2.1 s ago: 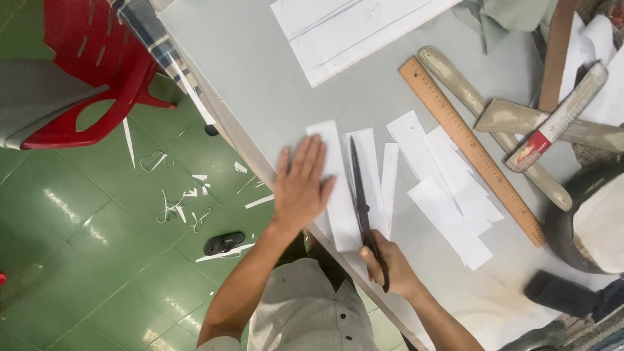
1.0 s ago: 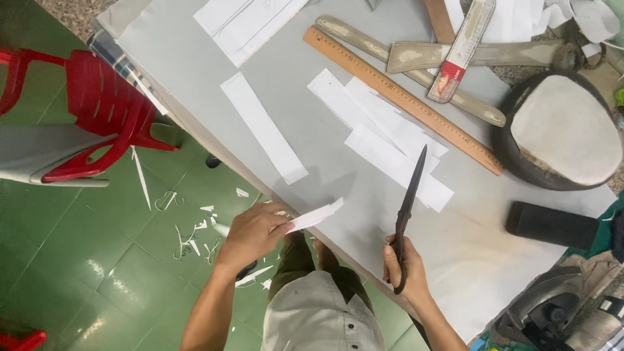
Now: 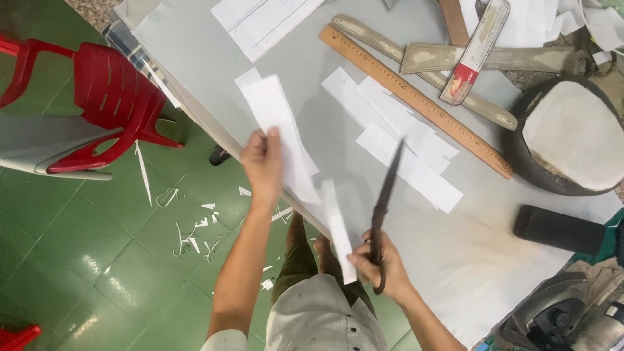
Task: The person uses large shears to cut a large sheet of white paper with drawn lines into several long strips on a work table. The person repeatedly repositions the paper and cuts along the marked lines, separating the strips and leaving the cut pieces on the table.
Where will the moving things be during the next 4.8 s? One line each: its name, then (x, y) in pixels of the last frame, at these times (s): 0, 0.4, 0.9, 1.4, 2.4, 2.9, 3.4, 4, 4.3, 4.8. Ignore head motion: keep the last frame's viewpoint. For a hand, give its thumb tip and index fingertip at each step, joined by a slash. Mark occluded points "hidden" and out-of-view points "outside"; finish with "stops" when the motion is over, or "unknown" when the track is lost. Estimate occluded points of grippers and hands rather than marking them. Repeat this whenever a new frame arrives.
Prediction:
large black shears: (379, 212) (391, 225) (426, 206) (385, 284) (356, 244) (358, 244) (361, 241) (354, 223) (355, 221) (352, 208)
white paper strip: (281, 138) (282, 116) (322, 155) stops
narrow white paper offcut: (338, 231) (355, 254) (404, 152) (420, 153) stops
left hand: (273, 135)/(281, 141) (266, 105)/(272, 109) (331, 162)/(327, 142) (338, 188)/(325, 159) (328, 185)/(325, 159) (327, 184)/(324, 160) (328, 184)/(325, 159) (319, 150)/(313, 122) stops
right hand: (350, 257)/(362, 242) (365, 269)/(375, 254) (400, 239)/(410, 229) (391, 320)/(386, 309) (354, 275)/(353, 277) (356, 274)/(358, 279) (358, 272)/(359, 274) (352, 255)/(353, 259) (352, 250)/(355, 258) (348, 237)/(354, 246)

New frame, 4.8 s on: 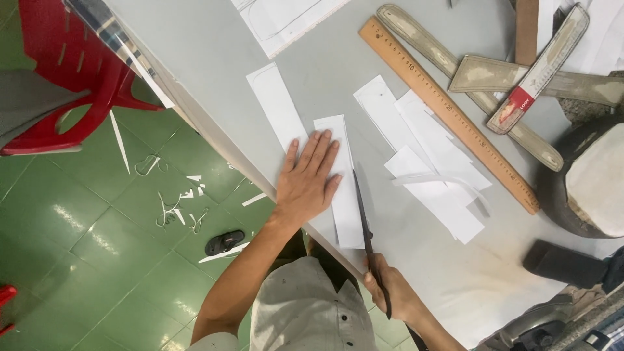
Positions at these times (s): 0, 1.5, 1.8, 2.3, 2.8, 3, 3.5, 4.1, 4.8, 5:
large black shears: (368, 236) (362, 205) (361, 195) (364, 194) (360, 187) (362, 187) (438, 230) (476, 273) (430, 248) (425, 257)
white paper strip: (341, 182) (341, 182) (341, 182) (341, 182) (341, 182) (341, 182) (296, 113) stops
narrow white paper offcut: (446, 178) (446, 178) (446, 178) (446, 178) (446, 178) (446, 178) (446, 178) (380, 187) (272, 202) (277, 161)
white paper strip: (434, 194) (434, 194) (434, 194) (434, 194) (434, 194) (434, 194) (434, 194) (405, 197) (361, 206) (361, 178)
left hand: (340, 175)/(337, 141) (339, 174)/(335, 138) (338, 172)/(334, 138) (337, 173)/(334, 139) (338, 174)/(333, 139) (346, 181)/(333, 141) (393, 175)/(394, 155) (381, 232)/(371, 244) (352, 228)/(356, 232) (357, 195)/(354, 196)
right hand: (364, 273)/(366, 275) (355, 239)/(364, 249) (357, 232)/(358, 233) (363, 230)/(367, 236) (355, 223)/(363, 229) (358, 218)/(362, 226) (417, 267)/(411, 257) (448, 302)/(440, 289) (407, 285)/(412, 273) (407, 294)/(407, 284)

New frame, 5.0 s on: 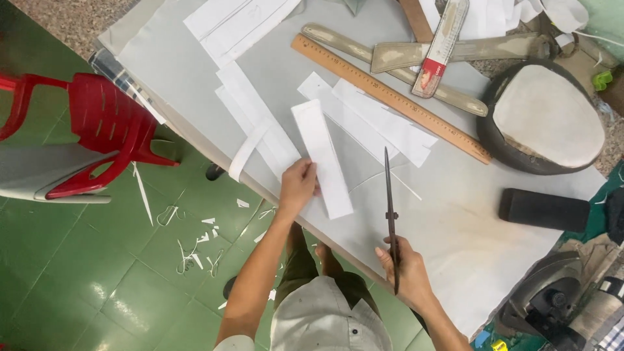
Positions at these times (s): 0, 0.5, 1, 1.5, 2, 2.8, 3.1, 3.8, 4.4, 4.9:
large black shears: (391, 215) (380, 272) (377, 235) (392, 261) (366, 265) (357, 254) (357, 254) (351, 233) stops
left hand: (316, 167)/(315, 170) (332, 196)/(327, 168) (324, 193)/(321, 167) (329, 191)/(323, 164) (324, 194)/(317, 168) (323, 194)/(316, 168) (322, 193)/(316, 168) (322, 193)/(315, 168) (315, 160)/(309, 133) (315, 159)/(308, 132)
right hand: (379, 251)/(382, 247) (384, 304)/(379, 304) (375, 271)/(375, 272) (390, 297)/(386, 288) (371, 299)/(366, 297) (355, 285)/(357, 286) (356, 284)/(358, 286) (349, 265)/(351, 265) (350, 262)/(353, 266) (351, 261)/(356, 270)

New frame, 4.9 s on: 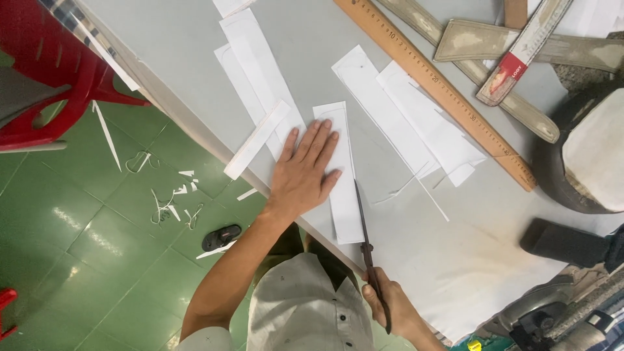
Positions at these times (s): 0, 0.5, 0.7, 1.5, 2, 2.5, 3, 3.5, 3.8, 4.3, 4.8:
large black shears: (367, 249) (364, 223) (364, 221) (359, 199) (359, 200) (358, 185) (357, 181) (357, 174) (388, 178) (456, 247) (479, 281)
white paper strip: (339, 174) (339, 174) (339, 174) (339, 174) (339, 174) (339, 174) (339, 174) (339, 174) (323, 143) (302, 93) (302, 93)
left hand: (341, 168)/(337, 131) (337, 165)/(336, 130) (336, 165)/(337, 130) (336, 164)/(334, 128) (335, 164)/(334, 128) (335, 164)/(334, 127) (335, 163)/(334, 127) (335, 163)/(333, 126) (330, 136)/(313, 91) (398, 200)/(403, 160) (438, 200)/(433, 163)
right hand: (364, 285)/(365, 286) (356, 261)/(362, 265) (356, 258)/(364, 264) (348, 233)/(356, 244) (350, 233)/(359, 246) (347, 221)/(356, 230) (349, 215)/(358, 228) (351, 210)/(356, 220) (371, 218)/(377, 214) (425, 272)/(426, 269) (452, 311)/(456, 299)

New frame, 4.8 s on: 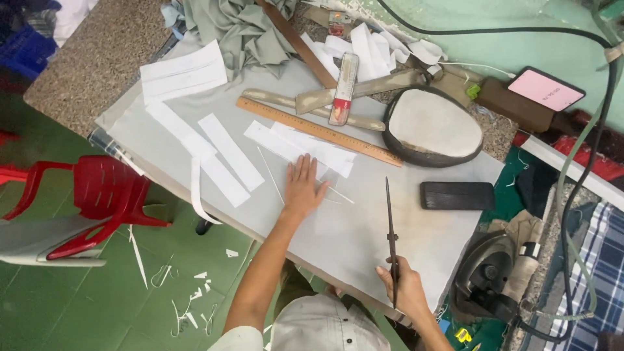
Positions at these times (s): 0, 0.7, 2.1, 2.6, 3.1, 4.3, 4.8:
large black shears: (392, 237) (381, 262) (288, 277) (297, 252) (312, 259) (391, 246) (368, 291)
white paper strip: (286, 150) (306, 205) (288, 196) (288, 196) (287, 197) (306, 203) (306, 206)
left hand: (328, 182)/(315, 161) (325, 233)/(323, 209) (288, 228)/(296, 202) (290, 227)/(297, 200) (289, 213)/(296, 197) (306, 193)/(304, 193) (316, 222)/(307, 198)
right hand: (379, 268)/(387, 262) (370, 292)/(376, 289) (267, 300)/(262, 304) (275, 265)/(273, 271) (290, 271)/(284, 280) (374, 273)/(376, 273) (367, 320)/(371, 318)

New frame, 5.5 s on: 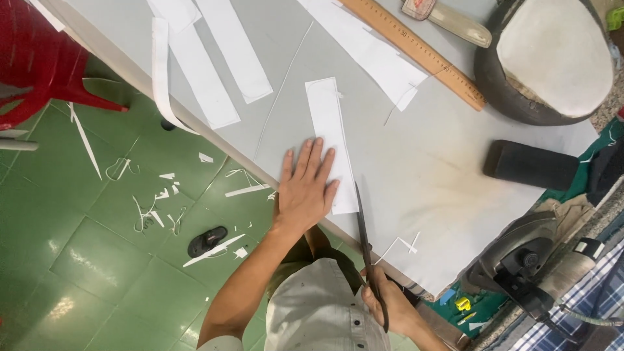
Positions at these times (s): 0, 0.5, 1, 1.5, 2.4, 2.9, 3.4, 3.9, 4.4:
large black shears: (366, 248) (365, 245) (367, 245) (363, 220) (362, 222) (357, 183) (354, 174) (353, 174) (348, 146)
left hand: (337, 179)/(333, 148) (337, 179)/(332, 148) (338, 179)/(332, 147) (335, 175)/(327, 144) (331, 137)/(327, 99) (326, 112)/(323, 76) stops
right hand: (364, 285)/(362, 281) (362, 282)/(362, 280) (364, 279)/(365, 284) (361, 256)/(359, 254) (359, 254)/(362, 260) (354, 216)/(350, 222) (348, 206)/(352, 218) (347, 205)/(352, 219) (339, 177)/(346, 192)

